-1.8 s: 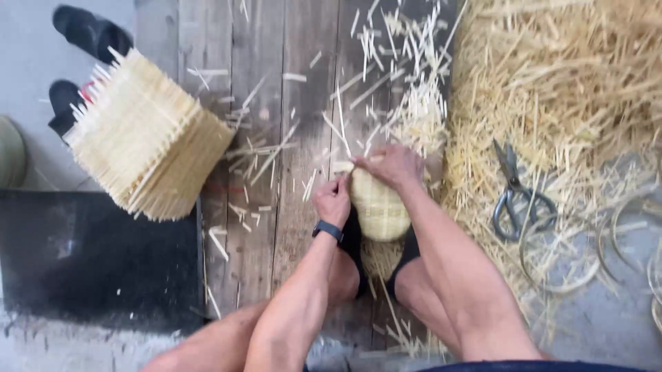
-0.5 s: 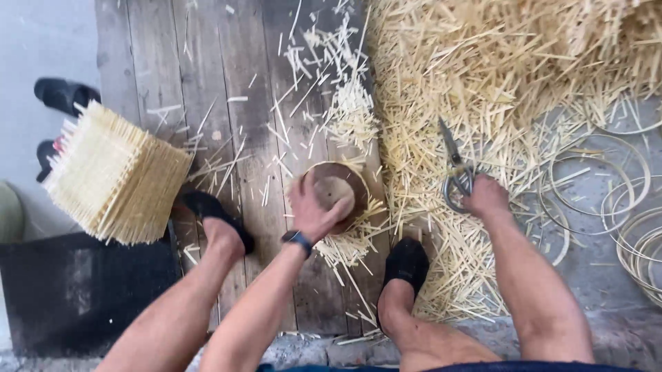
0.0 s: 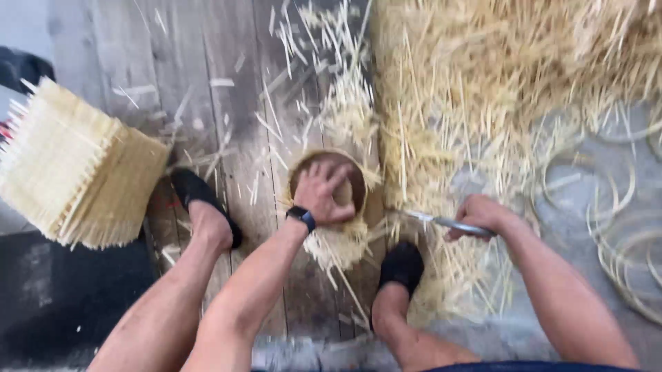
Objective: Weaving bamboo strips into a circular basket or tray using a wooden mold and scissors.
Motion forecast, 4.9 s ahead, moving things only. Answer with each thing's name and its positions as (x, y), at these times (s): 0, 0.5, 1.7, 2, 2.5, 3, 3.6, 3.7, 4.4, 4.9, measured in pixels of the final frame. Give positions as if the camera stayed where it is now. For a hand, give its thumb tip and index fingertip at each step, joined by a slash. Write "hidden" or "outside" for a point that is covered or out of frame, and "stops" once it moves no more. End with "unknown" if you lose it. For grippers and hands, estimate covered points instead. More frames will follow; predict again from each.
large metal scissors: (440, 221) (433, 188) (414, 179) (407, 176) (414, 179) (419, 182) (411, 180) (417, 186) (401, 175) (399, 177)
round wooden mold: (329, 189) (351, 182) (357, 180) (360, 188) (356, 185) (349, 182) (359, 189) (353, 189) stops
round woven bamboo tray: (328, 191) (350, 184) (357, 183) (359, 189) (356, 187) (348, 186) (358, 191) (352, 191) stops
left hand: (351, 211)/(351, 170) (373, 206)/(342, 159) (366, 212)/(359, 159) (359, 216)/(369, 164) (362, 212)/(361, 160) (369, 211)/(360, 160) (370, 210)/(361, 162) (362, 213)/(361, 166) (368, 213)/(359, 168) (361, 216)/(358, 165)
right hand: (449, 228)/(461, 224) (422, 206)/(430, 210) (428, 192)/(443, 187) (418, 188)/(439, 180) (433, 193)/(445, 187) (426, 193)/(446, 193) (415, 194)/(438, 181) (423, 194)/(442, 185) (414, 196)/(433, 180) (414, 193)/(433, 180)

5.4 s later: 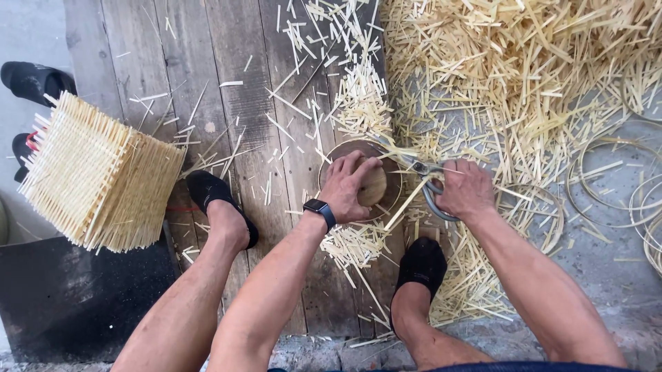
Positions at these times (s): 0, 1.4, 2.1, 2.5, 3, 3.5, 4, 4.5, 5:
large metal scissors: (422, 169) (470, 147) stops
round wooden mold: (363, 181) (373, 197) (375, 193) (371, 183) (379, 202) (409, 208) (436, 212) (381, 198) (367, 181)
round woven bamboo tray: (363, 183) (373, 195) (375, 194) (371, 184) (368, 181) (338, 200) (282, 95) hidden hidden
left hand: (365, 213)/(378, 162) (375, 159)/(364, 157) (337, 189)/(332, 189) (351, 200)/(356, 202) (345, 197)/(351, 187) (291, 189)/(306, 198) (271, 150)/(272, 142) (349, 191)/(341, 183) (144, 185)/(128, 178)
right hand: (433, 186)/(453, 171) (401, 181)/(404, 184) (411, 196)/(411, 199) (403, 201)/(403, 203) (366, 213)/(397, 179) (426, 216)/(412, 182) (464, 219)/(442, 199) (425, 192)/(400, 190) (399, 202)/(393, 201)

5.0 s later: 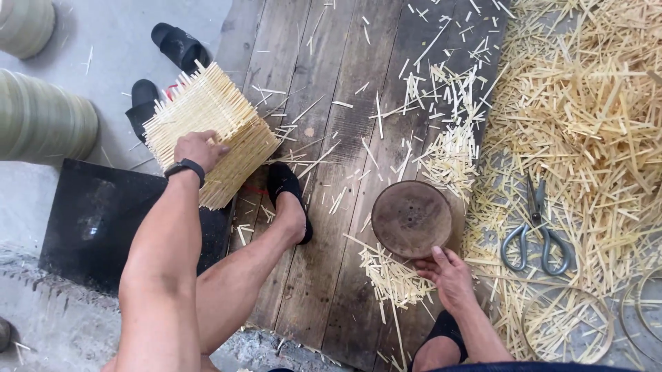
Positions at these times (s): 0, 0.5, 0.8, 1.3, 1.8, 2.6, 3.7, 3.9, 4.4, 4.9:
square woven bamboo mat: (200, 119) (276, 91) (409, 213) (407, 212) (410, 214) (414, 211) hidden hidden hidden hidden
square woven bamboo mat: hidden (197, 123) (197, 123) (197, 123) (197, 123) (394, 139) (410, 214) (409, 212) (413, 210) (418, 219)
thin bamboo hoop: (567, 325) (567, 325) (567, 325) (567, 325) (567, 325) (567, 325) (567, 325) (567, 325) (570, 319) (632, 301)
left hand: (227, 147)/(215, 136) (266, 121)/(270, 116) (393, 258)/(400, 250) (362, 204)/(348, 190) (369, 222)/(361, 185) (331, 165)/(347, 163) (370, 209)/(367, 204) (369, 210)/(365, 205) (372, 204)/(367, 197) (402, 199)/(397, 186)
right hand: (437, 249)/(430, 246) (462, 253)/(449, 252) (492, 243)/(459, 238) (450, 245)/(446, 243) (451, 245)/(449, 242) (455, 247)/(456, 245) (445, 230)/(451, 225) (445, 228)/(451, 222) (529, 325)/(546, 329) (582, 316)/(578, 314)

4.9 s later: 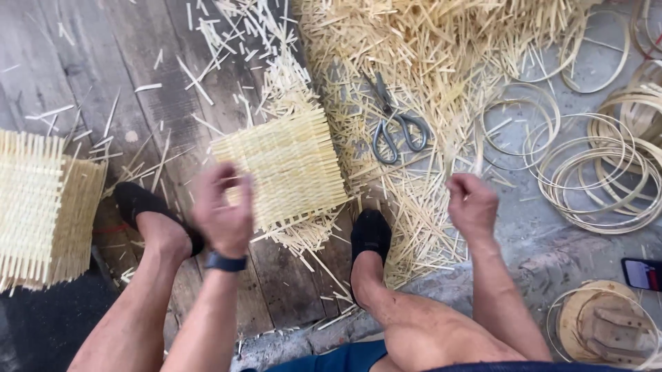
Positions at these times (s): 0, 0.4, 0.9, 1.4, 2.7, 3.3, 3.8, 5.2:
thin bamboo hoop: (463, 155) (357, 184) (328, 202) (316, 206) (288, 177) (304, 184) (302, 195) (289, 173)
left hand: (247, 174)/(233, 164) (293, 164)/(316, 165) (278, 168)/(285, 188) (270, 167)/(269, 184) (249, 180)/(243, 177) (266, 187)/(256, 185) (265, 191)/(258, 184) (261, 128)/(265, 131)
right hand: (450, 182)/(447, 182) (423, 166)/(398, 159) (359, 142)/(369, 163) (357, 150)/(354, 172) (327, 156)/(331, 150) (342, 161)/(347, 154) (342, 171)/(347, 163) (294, 122)/(295, 126)

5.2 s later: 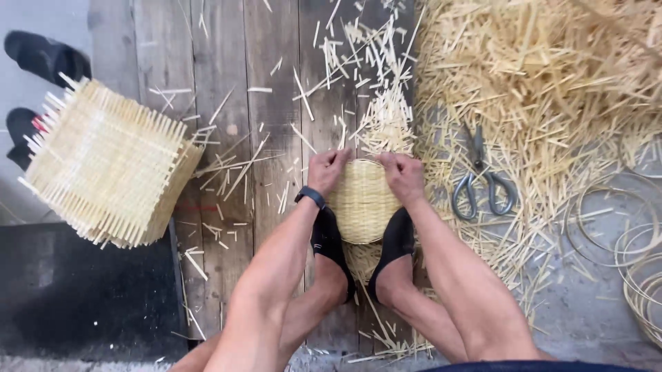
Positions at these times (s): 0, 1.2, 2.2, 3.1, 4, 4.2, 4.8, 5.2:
large metal scissors: (479, 173) (447, 212) (422, 207) (417, 194) (407, 196) (417, 201) (409, 197) (409, 198)
round wooden mold: hidden (359, 191) (365, 196) (363, 194) (359, 201) (357, 202) (357, 205) (353, 205)
left hand: (347, 152)/(347, 156) (380, 203)/(359, 162) (391, 219)/(372, 176) (387, 221)/(366, 176) (379, 230)/(365, 181) (373, 234)/(373, 182) (370, 237)/(375, 187) (367, 232)/(367, 183)
right hand: (382, 156)/(380, 159) (439, 228)/(449, 221) (418, 225)/(441, 216) (426, 219)/(440, 206) (414, 216)/(428, 201) (425, 216)/(440, 204) (421, 209)/(434, 198) (417, 219)/(438, 198)

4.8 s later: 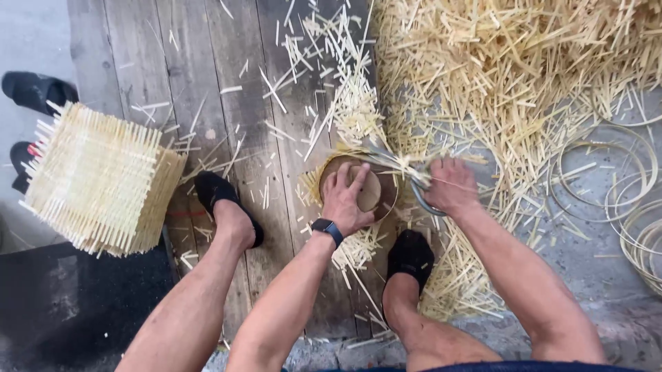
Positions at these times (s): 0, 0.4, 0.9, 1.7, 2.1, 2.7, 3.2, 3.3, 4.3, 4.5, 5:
large metal scissors: (410, 172) (408, 173) (414, 177) (414, 176) (413, 175) (405, 176) (408, 175) (405, 173) (466, 161) stops
round wooden mold: (357, 187) (353, 187) (352, 188) (352, 190) (353, 193) (352, 191) (353, 193) (353, 192) (358, 206) stops
square woven bamboo mat: (355, 189) (351, 186) (351, 187) (353, 191) (353, 194) (352, 192) (353, 194) (353, 193) (360, 204) (357, 209) (362, 205)
thin bamboo hoop: (357, 189) (353, 188) (353, 189) (353, 191) (353, 194) (352, 192) (353, 194) (353, 193) (360, 204) (357, 209) (362, 205)
left hand: (370, 217)/(366, 166) (366, 212)/(358, 164) (363, 216)/(355, 165) (358, 214)/(355, 162) (368, 215)/(357, 164) (368, 212)/(358, 164) (356, 217)/(371, 173) (357, 219)/(373, 176) (362, 165)/(354, 162) (340, 165)/(333, 165) (327, 195)/(321, 192)
right hand: (424, 182)/(437, 170) (420, 194)/(441, 168) (431, 185)/(444, 172) (432, 186)/(441, 178) (429, 193)/(436, 177) (415, 195)/(440, 172) (415, 193)/(432, 171) (420, 187)/(434, 179) (389, 194)/(393, 197) (393, 202)/(404, 197) (397, 207)/(400, 208)

